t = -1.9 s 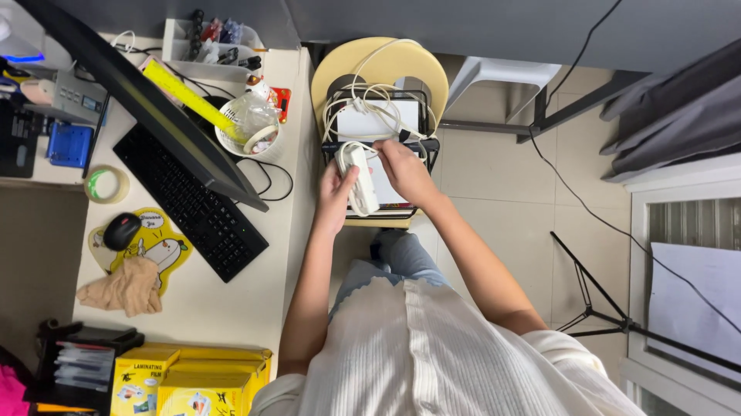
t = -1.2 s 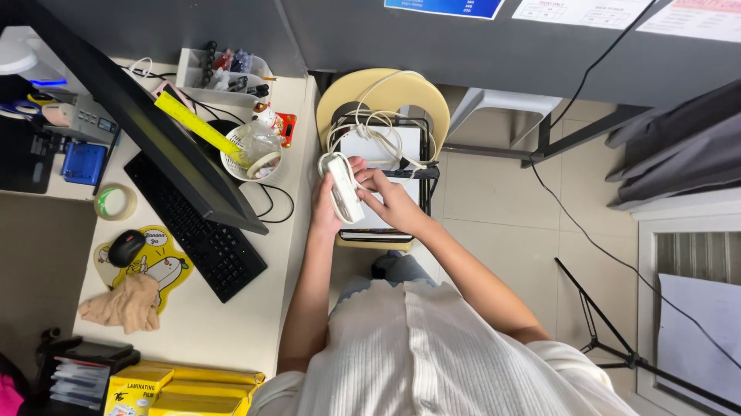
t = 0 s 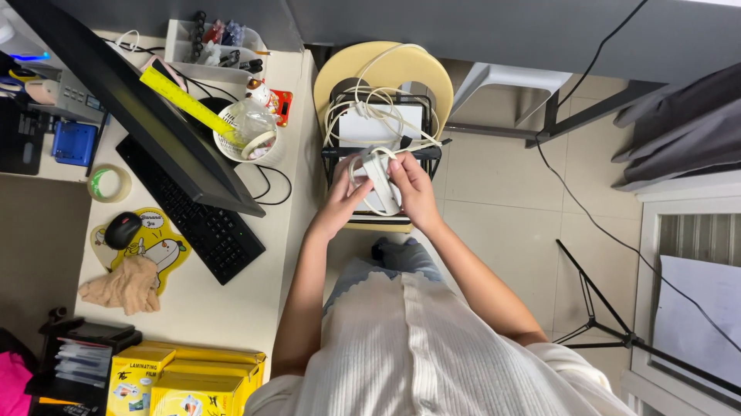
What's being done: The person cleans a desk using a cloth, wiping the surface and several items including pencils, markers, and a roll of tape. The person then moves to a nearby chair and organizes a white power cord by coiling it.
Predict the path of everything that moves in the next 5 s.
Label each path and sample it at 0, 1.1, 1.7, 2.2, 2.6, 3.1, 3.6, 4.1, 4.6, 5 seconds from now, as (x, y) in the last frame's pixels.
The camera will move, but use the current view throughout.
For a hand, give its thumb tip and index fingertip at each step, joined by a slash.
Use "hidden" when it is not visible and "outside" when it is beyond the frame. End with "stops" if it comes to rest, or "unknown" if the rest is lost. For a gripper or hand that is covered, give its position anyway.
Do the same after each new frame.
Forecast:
white power strip with cord: (377, 181) (343, 160) (349, 153) (348, 152) (345, 146) (366, 149) (351, 142) (373, 161) (377, 166) (378, 152)
left hand: (368, 183)/(364, 156) (335, 152)/(332, 120) (334, 138)/(343, 114) (327, 145)/(345, 117) (337, 143)/(333, 101) (384, 164)/(371, 123) (368, 133)/(357, 130) (396, 151)/(377, 129) (365, 145)/(383, 128) (366, 146)/(374, 140)
right hand: (395, 163)/(388, 170) (410, 161)/(410, 161) (392, 178)/(379, 179) (400, 178)/(383, 179) (411, 171)/(395, 172) (469, 139)/(457, 140) (419, 197)/(420, 195) (398, 193)/(391, 216) (397, 202)/(385, 187) (389, 194)/(396, 173)

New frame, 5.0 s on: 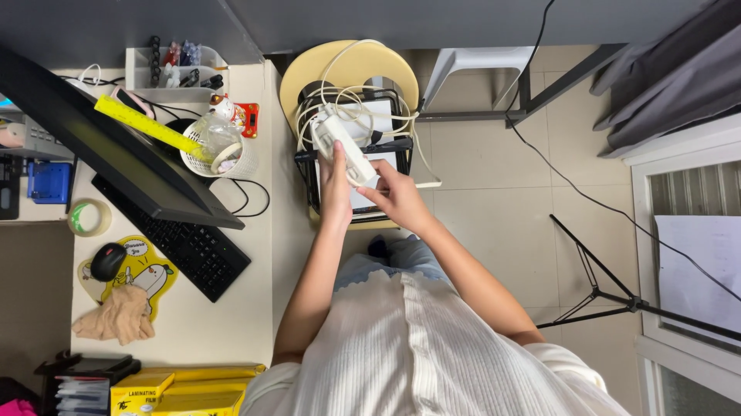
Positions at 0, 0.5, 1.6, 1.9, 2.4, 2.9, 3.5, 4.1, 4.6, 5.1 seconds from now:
white power strip with cord: (344, 150) (328, 173) (395, 175) (408, 178) (398, 170) (356, 166) (349, 163) (354, 168) (341, 178) (384, 196)
left hand: (331, 146)/(340, 139) (344, 181)/(339, 158) (404, 189)/(381, 163) (418, 187)/(400, 172) (411, 166)/(398, 154) (378, 166)/(365, 151) (351, 145)/(341, 143) (361, 152)/(345, 147) (332, 162)/(325, 160) (383, 194)/(382, 180)
right hand: (360, 190)/(365, 169) (387, 200)/(400, 210) (406, 178)/(414, 155) (427, 182)/(423, 159) (425, 171)/(424, 160) (417, 149)/(411, 140) (407, 185)/(391, 155) (397, 176)/(391, 165) (401, 190)/(393, 173) (405, 188)/(403, 182)

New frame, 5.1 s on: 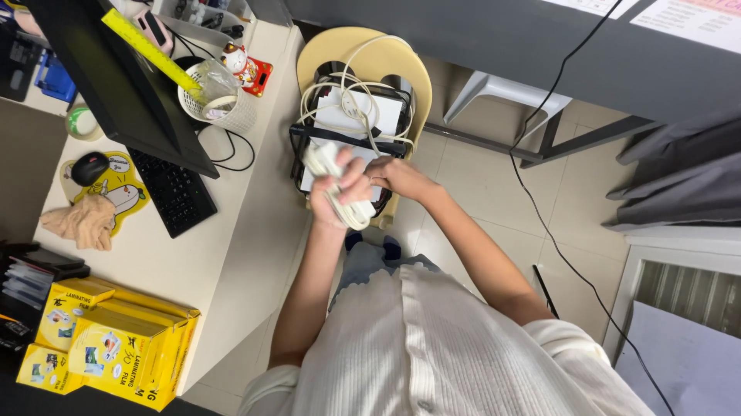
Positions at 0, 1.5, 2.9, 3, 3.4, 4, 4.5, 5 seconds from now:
white power strip with cord: (338, 185) (352, 188) (279, 171) (284, 157) (297, 138) (301, 128) (305, 139) (324, 143)
left hand: (326, 181)/(331, 168) (354, 201)/(346, 174) (299, 155)/(280, 147) (297, 141)/(287, 132) (322, 126)/(301, 119) (326, 132)/(310, 116) (314, 127)/(311, 123) (330, 130)/(334, 118)
right hand: (368, 185)/(369, 179) (374, 177)/(376, 170) (320, 119)/(320, 111) (325, 132)/(325, 121) (343, 177)/(335, 135) (344, 141)/(350, 132) (328, 146)/(327, 135) (347, 159)/(346, 142)

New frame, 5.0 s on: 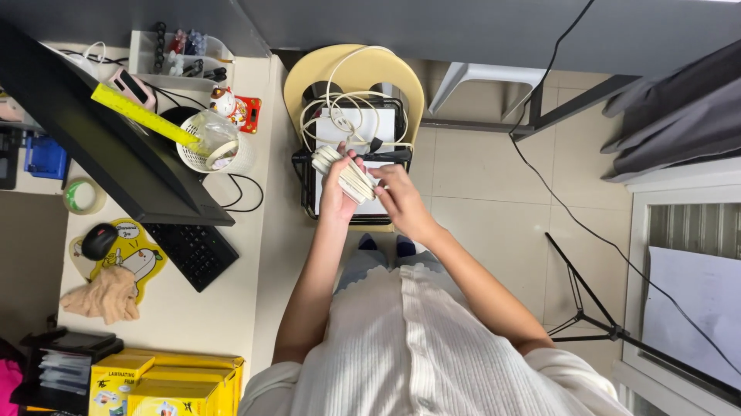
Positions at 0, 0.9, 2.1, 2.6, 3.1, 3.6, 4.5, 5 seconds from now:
white power strip with cord: (344, 174) (351, 197) (303, 170) (288, 170) (289, 167) (268, 151) (305, 146) (339, 181)
left hand: (345, 158)/(345, 145) (366, 197)/(368, 177) (320, 166)/(315, 150) (297, 157)/(287, 147) (289, 156)/(283, 141) (252, 136)/(255, 128) (316, 143)/(298, 133) (351, 163)/(351, 159)
right hand: (376, 188)/(370, 172) (344, 135)/(337, 134) (333, 152)/(333, 154) (328, 156)/(329, 155) (328, 169)/(328, 166) (341, 167)/(342, 162) (339, 166)/(333, 159) (352, 148)/(347, 138)

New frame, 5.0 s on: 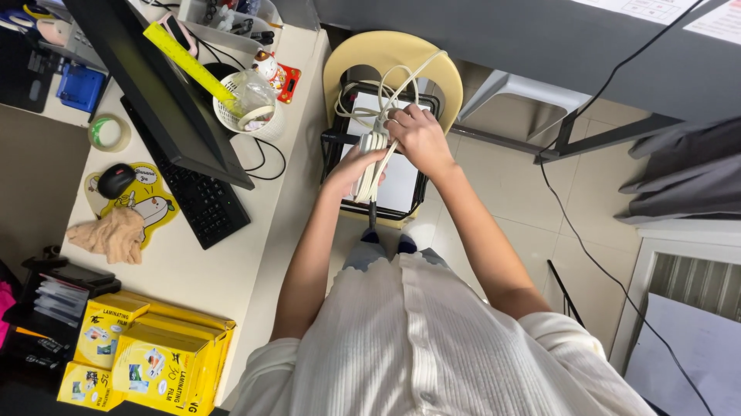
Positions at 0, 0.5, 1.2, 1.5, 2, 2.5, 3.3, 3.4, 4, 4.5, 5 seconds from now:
white power strip with cord: (369, 166) (372, 194) (367, 201) (354, 205) (320, 159) (360, 181) (346, 156) (349, 158) (353, 150) (352, 147) (345, 151)
left hand: (384, 152)/(384, 148) (372, 160)/(397, 169) (380, 188)/(397, 181) (368, 194)/(386, 182) (330, 156)/(347, 120) (370, 172)/(397, 159) (353, 143)/(353, 138) (358, 145)/(354, 144) (348, 137)/(335, 126) (346, 140)/(340, 126) (340, 144)/(328, 127)
right hand: (391, 136)/(389, 126) (397, 129)/(396, 125) (399, 140)/(383, 132) (402, 130)/(381, 128) (376, 34)/(368, 23) (373, 75)/(386, 75) (364, 157)/(364, 152) (365, 160)/(360, 149) (359, 182)/(363, 138) (357, 178)/(370, 129) (356, 182)/(363, 131)

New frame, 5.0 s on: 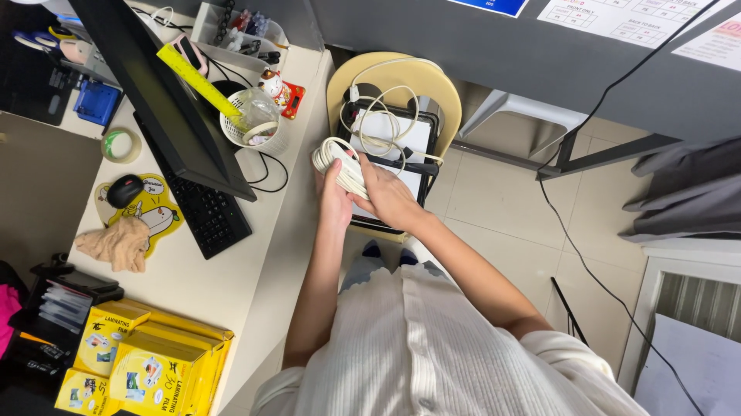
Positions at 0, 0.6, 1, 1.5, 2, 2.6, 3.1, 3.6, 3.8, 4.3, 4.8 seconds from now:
white power strip with cord: (342, 168) (337, 174) (329, 189) (319, 189) (307, 187) (325, 202) (312, 187) (323, 172) (326, 173) (336, 175) (360, 212)
left hand: (336, 161)/(326, 145) (342, 154)/(341, 150) (326, 169)/(321, 159) (305, 172)/(311, 154) (294, 191)/(293, 168) (293, 198)/(300, 179) (291, 181)/(293, 167) (307, 155)/(303, 142) (307, 155)/(315, 152) (313, 161)/(325, 158) (377, 231)/(380, 212)
right hand: (351, 198)/(358, 149) (359, 199)/(358, 159) (370, 186)/(371, 178) (369, 215)/(348, 190) (373, 213)/(374, 229) (365, 231)/(354, 231) (364, 189)/(347, 180) (345, 208)/(364, 165) (350, 202)/(365, 152) (361, 200)/(364, 160) (384, 216)/(359, 188)

